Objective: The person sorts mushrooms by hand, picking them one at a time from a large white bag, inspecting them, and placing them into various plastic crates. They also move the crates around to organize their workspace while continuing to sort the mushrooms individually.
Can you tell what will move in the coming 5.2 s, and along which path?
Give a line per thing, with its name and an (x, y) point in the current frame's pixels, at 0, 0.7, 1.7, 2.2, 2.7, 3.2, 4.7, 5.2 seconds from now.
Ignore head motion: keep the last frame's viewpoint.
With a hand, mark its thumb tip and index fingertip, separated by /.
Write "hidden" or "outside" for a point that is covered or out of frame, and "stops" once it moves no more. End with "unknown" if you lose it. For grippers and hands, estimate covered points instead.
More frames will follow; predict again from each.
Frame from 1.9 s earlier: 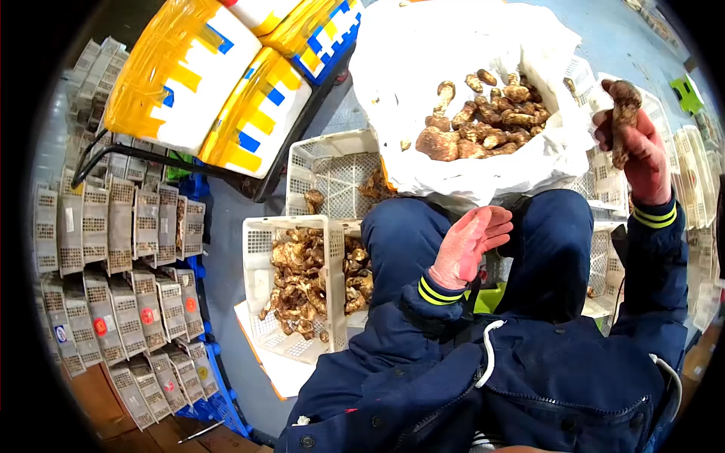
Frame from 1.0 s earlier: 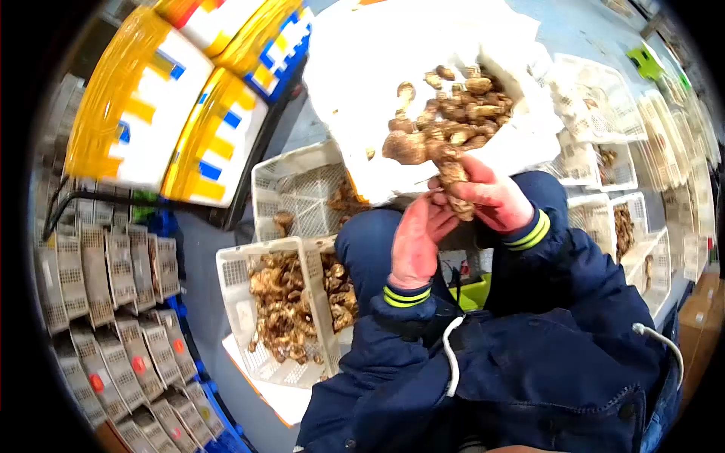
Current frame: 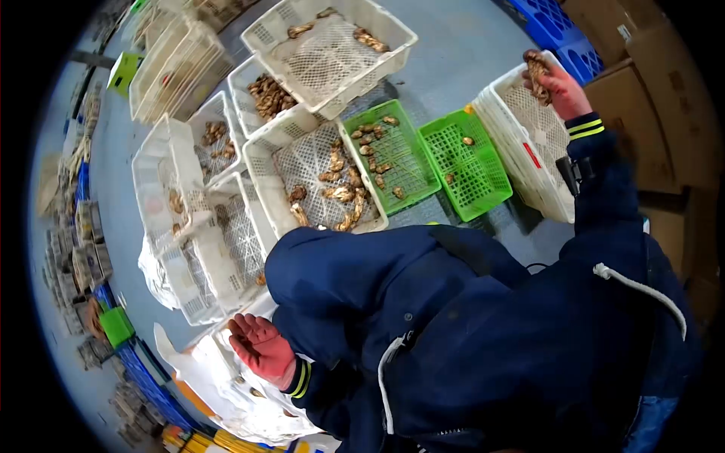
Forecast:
large brown mushroom: (537, 77) (504, 120) hidden hidden hidden hidden hidden (457, 103)
stack of white plastic crates: (532, 136) (532, 136) (543, 132) (540, 131) (558, 128) (539, 113) (509, 97) (493, 115)
green plastic basket with two mushrooms: (466, 163) (466, 163) (466, 163) (466, 163) (466, 163) (466, 163) (466, 163) (511, 246)
left hand: (233, 341)/(232, 321) (241, 335)/(243, 307) (247, 343)/(247, 320) (251, 350)/(252, 330) (348, 165)/(368, 154) (310, 204)/(328, 186) (330, 202)/(348, 184) (325, 213)/(346, 197)
right hand: (540, 72)/(527, 54) (498, 125)/(500, 112) (516, 108)/(522, 103) (504, 113)/(509, 107) (551, 113)/(554, 106) (483, 88)/(482, 75) (462, 84)/(478, 84) (500, 224)/(503, 228)

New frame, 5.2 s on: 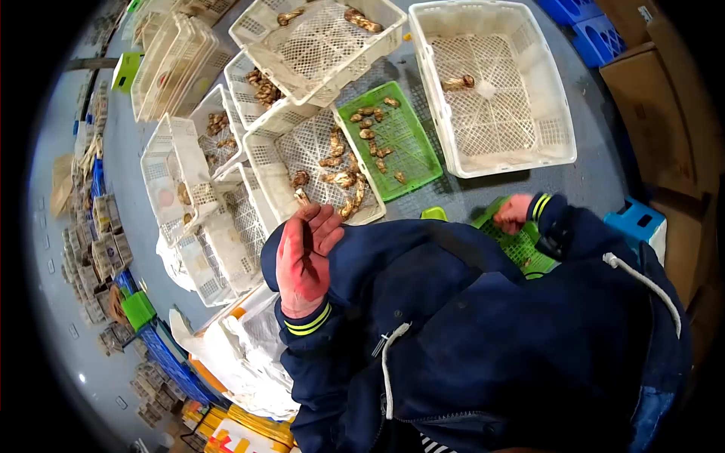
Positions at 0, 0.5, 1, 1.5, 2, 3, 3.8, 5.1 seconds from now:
green plastic basket with two mushrooms: (515, 238) (497, 210) (526, 201) (337, 124) (341, 139) (337, 149) (322, 161) (227, 211)
left hand: (287, 226)/(312, 204) (283, 276)/(303, 250) (343, 283)/(356, 260) (329, 205)/(337, 205) (322, 187)/(321, 197) (316, 190)/(326, 209) (319, 191)/(323, 205) (221, 275)/(230, 274)
right hand: (499, 218)/(503, 222) (507, 199)/(507, 194) (502, 190)/(510, 174) (284, 79)/(308, 60) (286, 92)/(304, 77) (308, 115)/(299, 91) (301, 131)/(291, 111) (370, 138)/(393, 120)

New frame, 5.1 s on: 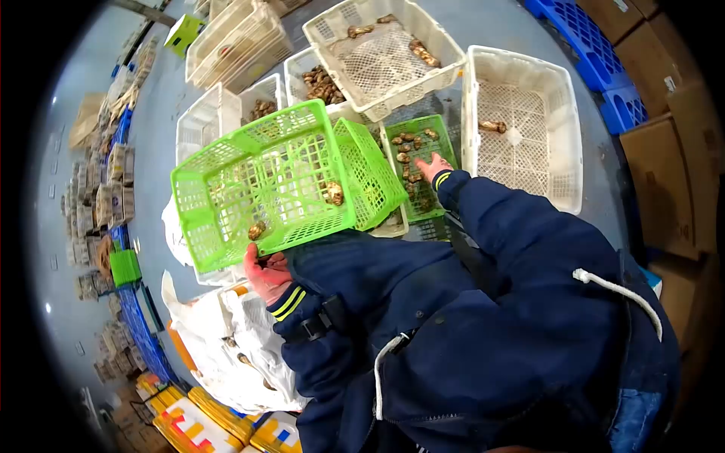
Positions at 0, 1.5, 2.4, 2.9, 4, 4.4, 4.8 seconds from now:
large brown mushroom: (492, 127) (492, 127) (492, 127) (492, 127) (553, 118) (563, 95) (421, 157)
green plastic basket with two mushrooms: (263, 187) (270, 173) (410, 138) (502, 150) (488, 153) stops
empty green plastic basket: (369, 172) (615, 216) stops
left hand: (247, 240)/(256, 243) (254, 239)/(262, 240) (393, 173)/(393, 177) (387, 170)/(391, 169) (257, 266)/(270, 260) (268, 249)/(280, 241) (403, 184)/(403, 172)
right hand: (412, 159)/(434, 149) (510, 152)/(515, 134) (491, 152)/(492, 152) (536, 187)/(536, 183) (545, 123)/(544, 117) (563, 97)/(569, 92) (437, 145)/(412, 106)

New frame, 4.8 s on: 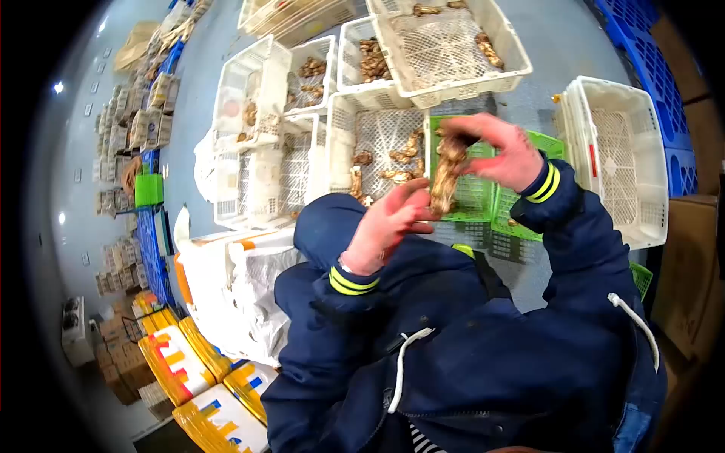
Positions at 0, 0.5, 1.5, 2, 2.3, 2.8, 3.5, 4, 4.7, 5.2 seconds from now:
large brown mushroom: (447, 172) (381, 196) (378, 197) (385, 203) (387, 203) (378, 200) (364, 205) (371, 202) (368, 196) (368, 193)
left hand: (417, 201)/(426, 181) (374, 187)/(399, 189) (371, 191)/(395, 192) (378, 196)/(402, 204) (378, 198)/(403, 202) (371, 196)/(396, 198) (355, 199)/(386, 206) (364, 203)/(392, 207) (360, 202)/(393, 194) (360, 195)/(385, 193)
right hand: (467, 166)/(449, 118) (455, 156)/(444, 145) (392, 204)/(385, 158) (392, 185)/(388, 168) (389, 179)/(383, 171) (400, 204)/(392, 179) (391, 211)/(384, 198) (399, 202)/(390, 184) (401, 208)/(401, 193) (413, 233)/(409, 225)

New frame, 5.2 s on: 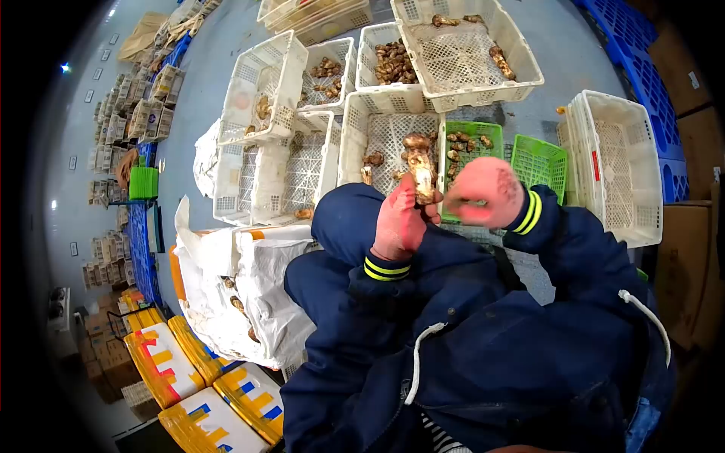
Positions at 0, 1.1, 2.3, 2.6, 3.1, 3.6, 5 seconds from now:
large brown mushroom: (420, 168) (357, 165) (217, 306) (254, 275) (596, 181) (560, 195) (522, 190)
left hand: (406, 172)/(427, 174) (350, 170)/(376, 155) (218, 320)/(224, 295) (245, 280)/(271, 271) (326, 208)/(356, 203) (336, 198)/(365, 192) (333, 210)/(359, 202)
right hand: (459, 210)/(456, 201) (421, 163)/(395, 144) (246, 315)/(249, 312) (255, 285)/(227, 233) (603, 182)/(603, 148) (567, 193)/(565, 173) (519, 179)/(520, 165)

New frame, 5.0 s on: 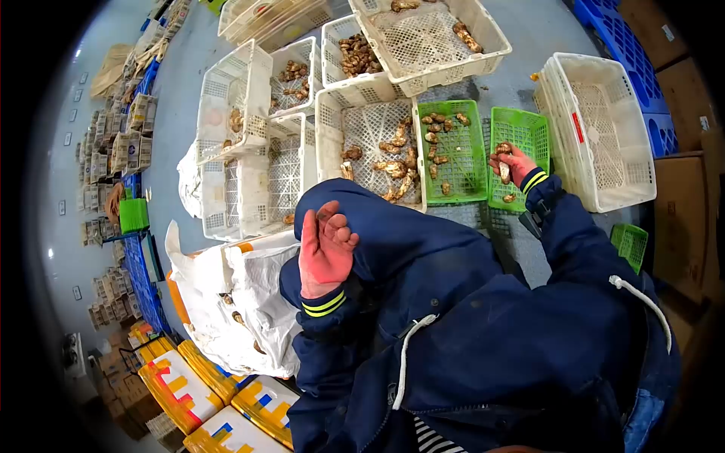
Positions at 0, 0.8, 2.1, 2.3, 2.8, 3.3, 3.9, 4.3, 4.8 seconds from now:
large brown mushroom: (504, 162) (439, 152) (403, 183) (371, 180) (278, 199) (251, 233) (213, 290) (237, 332) (240, 359)
empty green plastic basket: (629, 246) (629, 246) (629, 246) (629, 246) (637, 256) (628, 258) (673, 264) outside hidden
left hand: (308, 212)/(333, 199) (277, 270)/(291, 254) (395, 171)/(413, 157) (367, 165)/(383, 153) (269, 176)/(282, 172) (241, 212)/(253, 208) (201, 283)/(202, 268) (226, 330)/(223, 313) (238, 360)/(234, 352)
right hand: (500, 151)/(499, 138) (433, 151)/(423, 131) (558, 262)/(556, 264) (585, 267)/(589, 269) (604, 271)/(617, 278) (589, 260)/(595, 264) (651, 229)/(653, 234) (287, 59)/(270, 30) unknown

